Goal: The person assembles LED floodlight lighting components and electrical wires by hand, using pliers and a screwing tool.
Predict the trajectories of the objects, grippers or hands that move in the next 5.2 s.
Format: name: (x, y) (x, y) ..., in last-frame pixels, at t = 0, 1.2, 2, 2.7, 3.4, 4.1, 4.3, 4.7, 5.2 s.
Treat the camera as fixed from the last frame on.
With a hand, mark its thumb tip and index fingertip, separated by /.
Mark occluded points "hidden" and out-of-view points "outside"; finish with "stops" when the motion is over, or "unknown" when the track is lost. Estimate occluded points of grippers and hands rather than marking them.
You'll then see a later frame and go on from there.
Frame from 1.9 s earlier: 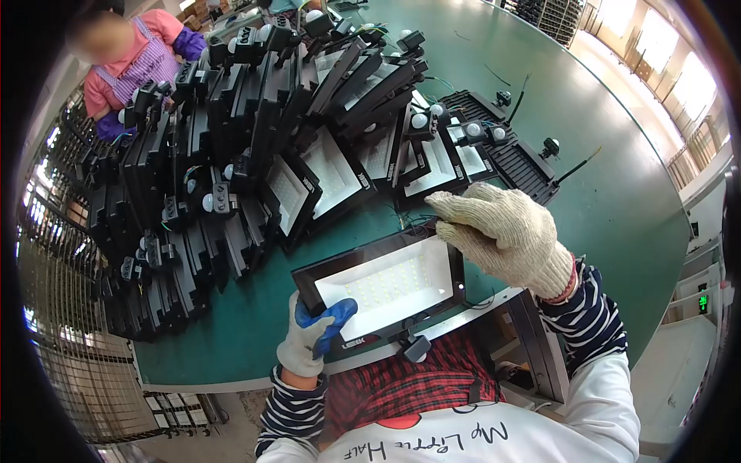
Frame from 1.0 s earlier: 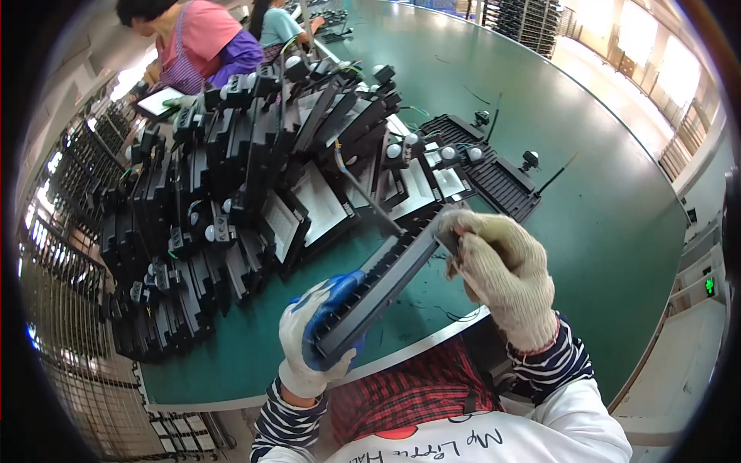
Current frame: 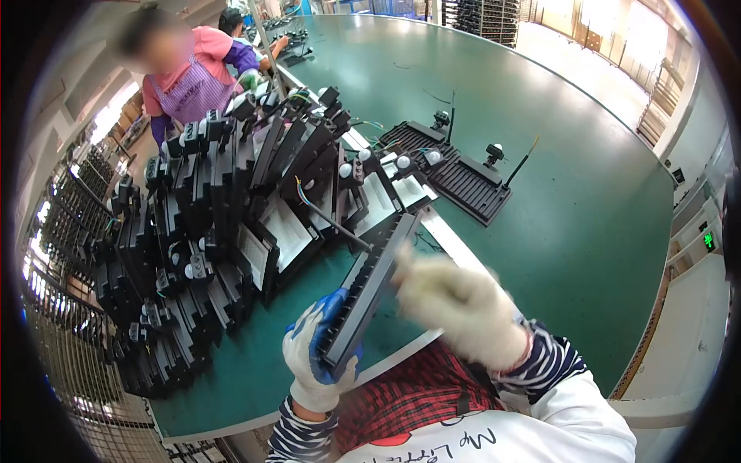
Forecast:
black LED floodlight with sensor: (368, 292) (386, 343) (372, 322) (392, 326) (370, 319) (551, 237) (536, 230) (529, 223) (533, 228)
black LED floodlight with sensor: hidden hidden hidden hidden hidden hidden (99, 272) (97, 267) (65, 325)
small metal scraper blade: (399, 275) (355, 279) (431, 238) hidden hidden hidden hidden hidden (351, 300)
left hand: (363, 348)/(334, 301) (339, 370)/(364, 369) (334, 335)/(347, 305) (400, 281)/(388, 263) (421, 282)/(411, 245) (75, 288)/(51, 279) (81, 243)/(66, 253) (84, 234)/(85, 240) (87, 363)/(66, 298)
right hand: (406, 297)/(394, 262) (358, 300)/(333, 282) (428, 273)/(411, 242) (397, 244)/(389, 253) (419, 303)/(420, 269) (583, 235)/(590, 240) (567, 226)/(580, 219) (547, 223)/(547, 212) (373, 251)/(342, 280)

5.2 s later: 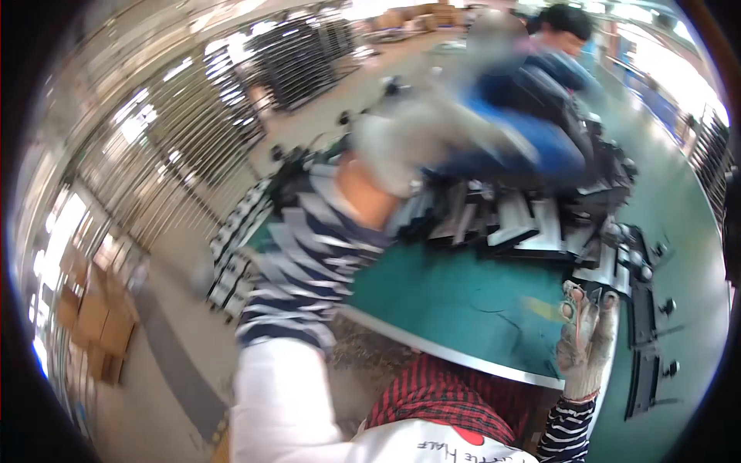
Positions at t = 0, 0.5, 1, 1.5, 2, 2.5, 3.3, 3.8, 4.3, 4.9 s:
black LED floodlight with sensor: (538, 116) (574, 338) (533, 326) (530, 317) (534, 330) (548, 350) (539, 368) (539, 345) (518, 323) (536, 370)
small metal scraper blade: (575, 313) (580, 339) (583, 361) (585, 349) (603, 323) (613, 323) (604, 326) (599, 328) (586, 339) (602, 337)
left hand: (542, 165)/(573, 117) (520, 346)/(543, 331) (492, 344)/(509, 350) (505, 348)/(510, 347) (507, 356)/(510, 353) (524, 366)/(531, 343) (523, 368)/(525, 348) (488, 279)/(522, 299) (492, 340)/(485, 313) (528, 369)/(531, 347)
right hand: (617, 295)/(582, 295) (606, 345)/(611, 302) (582, 370)/(592, 358) (583, 358)/(594, 345) (600, 330)/(612, 318) (612, 330)/(617, 309) (591, 315)/(581, 309) (586, 334)/(578, 327) (580, 347)/(596, 328) (603, 341)/(606, 322)

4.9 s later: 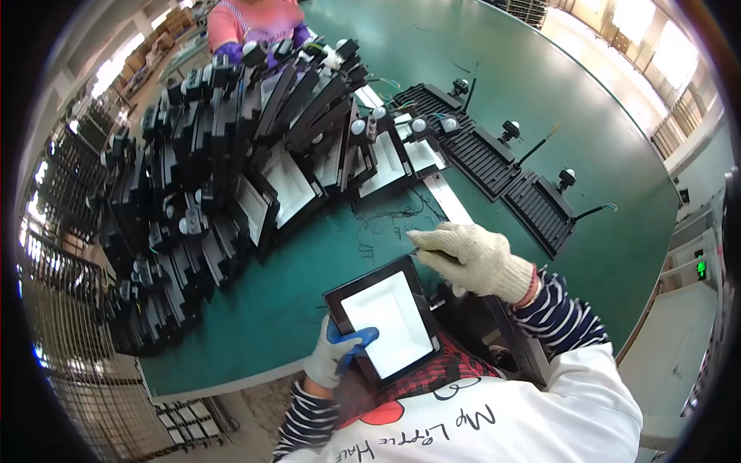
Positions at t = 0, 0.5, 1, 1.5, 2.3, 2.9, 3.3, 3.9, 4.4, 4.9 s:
black LED floodlight with sensor: (386, 322) (378, 333) (385, 338) (383, 343) (381, 300) (371, 298) (368, 295) (371, 298) (368, 303) (372, 308)
small metal scraper blade: (421, 252) (376, 285) (371, 285) (366, 284) (434, 252) (415, 273) (401, 287) (399, 266) (398, 247) (395, 238)
left hand: (371, 334)/(365, 302) (374, 340)/(377, 304) (387, 341)/(387, 306) (387, 343)/(382, 300) (364, 327)/(347, 305) (370, 332)/(354, 301) (359, 328)/(342, 302) (359, 333)/(337, 306) (364, 330)/(349, 308) (366, 344)/(335, 315)
right hand: (425, 257)/(415, 232) (379, 290)/(369, 269) (364, 284)/(347, 275) (370, 306)/(356, 277) (440, 256)/(432, 239) (318, 300)/(310, 276) (400, 307)/(391, 267) (410, 262)/(395, 236) (402, 257)/(395, 236) (404, 241)/(401, 221)

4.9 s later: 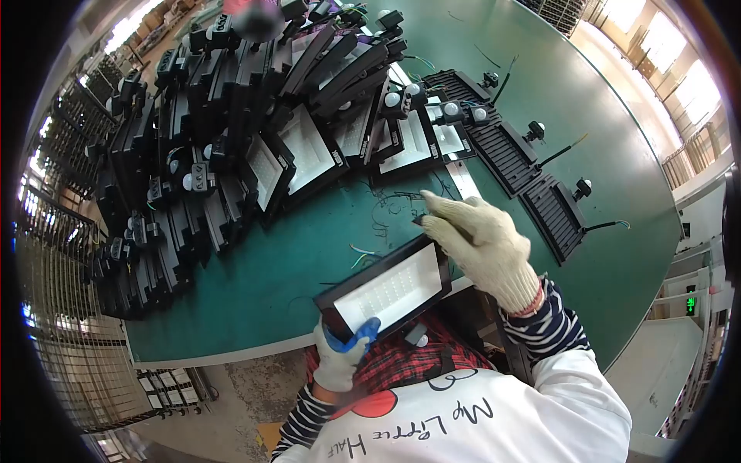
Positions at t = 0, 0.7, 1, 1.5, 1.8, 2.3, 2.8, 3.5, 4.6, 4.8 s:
black LED floodlight with sensor: (555, 218) (555, 218) (555, 218) (555, 218) (555, 218) (555, 218) (555, 218) (555, 218) (555, 218) (500, 127)
black LED floodlight with sensor: (386, 292) (393, 285) (475, 339) (455, 316) (421, 298) (430, 278) (430, 278) (374, 274) (560, 266) (528, 199)
black LED floodlight with sensor: (506, 156) (506, 156) (506, 156) (506, 156) (506, 156) (506, 156) (506, 156) (506, 156) (506, 156) (456, 73)
black LED floodlight with sensor: (459, 91) (459, 91) (459, 91) (459, 91) (459, 91) (459, 91) (459, 91) (459, 91) (459, 91) (424, 40)
small metal scraper blade: (424, 220) (508, 228) (473, 236) (403, 250) hidden hidden hidden hidden hidden hidden
left hand: (372, 328)/(340, 294) (373, 336)/(337, 314) (396, 379)/(421, 382) (375, 333)/(408, 333) (350, 300)/(384, 293) (417, 256)/(414, 230) (449, 250)/(436, 224) (471, 269)/(470, 232) (407, 286)/(405, 245) (404, 285)/(402, 244)
right hand: (434, 225)/(431, 203) (508, 212)/(493, 200) (438, 218)/(412, 245) (405, 256)/(373, 251) (407, 217)/(390, 196) (427, 258)/(413, 223) (470, 206)/(452, 209) (427, 274)/(455, 240) (574, 286)/(582, 288) (558, 215)/(554, 225)

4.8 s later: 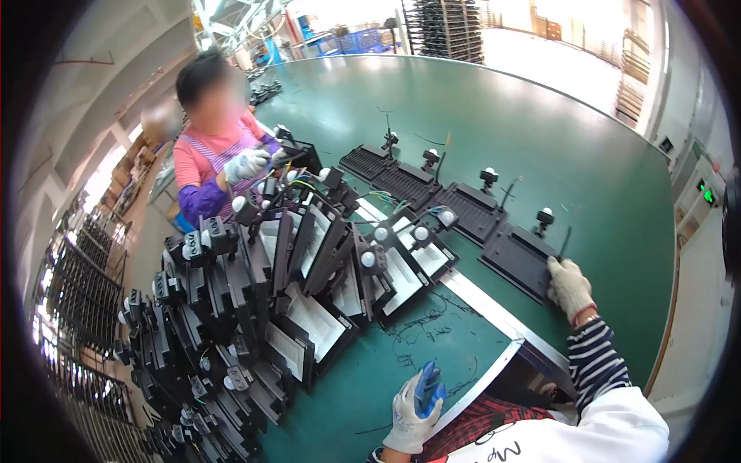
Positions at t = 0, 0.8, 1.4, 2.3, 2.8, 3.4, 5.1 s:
black LED floodlight with sensor: (468, 213) (333, 136) stops
black LED floodlight with sensor: (521, 259) (354, 155) stops
black LED floodlight with sensor: hidden hidden (122, 375) (413, 392) (355, 395) (356, 395) (396, 398)
black LED floodlight with sensor: (409, 185) (313, 129) stops
black LED floodlight with sensor: (368, 162) (299, 122) (299, 122) (299, 122) (299, 122) (299, 122) hidden
left hand: (443, 398)/(427, 368) (119, 411)/(94, 403) (82, 359)/(83, 348) (411, 430)/(404, 403) (375, 426)/(372, 410) (374, 439)/(367, 425) (391, 438)/(379, 412)
right hand: (551, 263)/(552, 271) (501, 265)/(494, 253) (475, 343)/(463, 329) (471, 358)/(441, 323) (455, 361)/(447, 334) (445, 363)/(433, 335) (457, 363)/(438, 348)

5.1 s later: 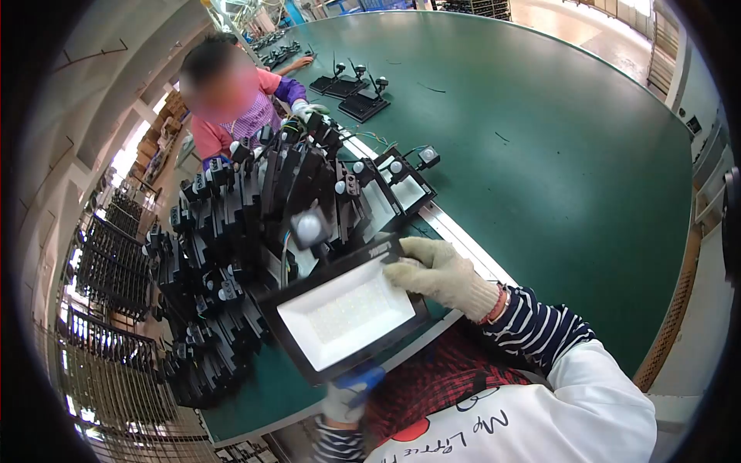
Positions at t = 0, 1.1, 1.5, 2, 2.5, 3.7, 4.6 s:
black LED floodlight with sensor: (345, 310) (349, 324) (369, 326) (393, 331) (390, 367) (392, 395) (361, 348)
small metal scraper blade: hidden (408, 259) (382, 280) (375, 269) (368, 320) hidden hidden
left hand: (348, 357)/(340, 330) (353, 352)/(342, 336) (369, 363)/(361, 343) (391, 361)/(362, 329) (384, 374)/(384, 344) (378, 395)/(379, 375) (355, 371)/(328, 356)
right hand: (386, 275)/(381, 264) (412, 269)/(403, 244) (387, 292)/(380, 271) (380, 278)/(366, 255) (376, 326)/(359, 308) (352, 369)/(327, 352) (342, 301)/(347, 265)

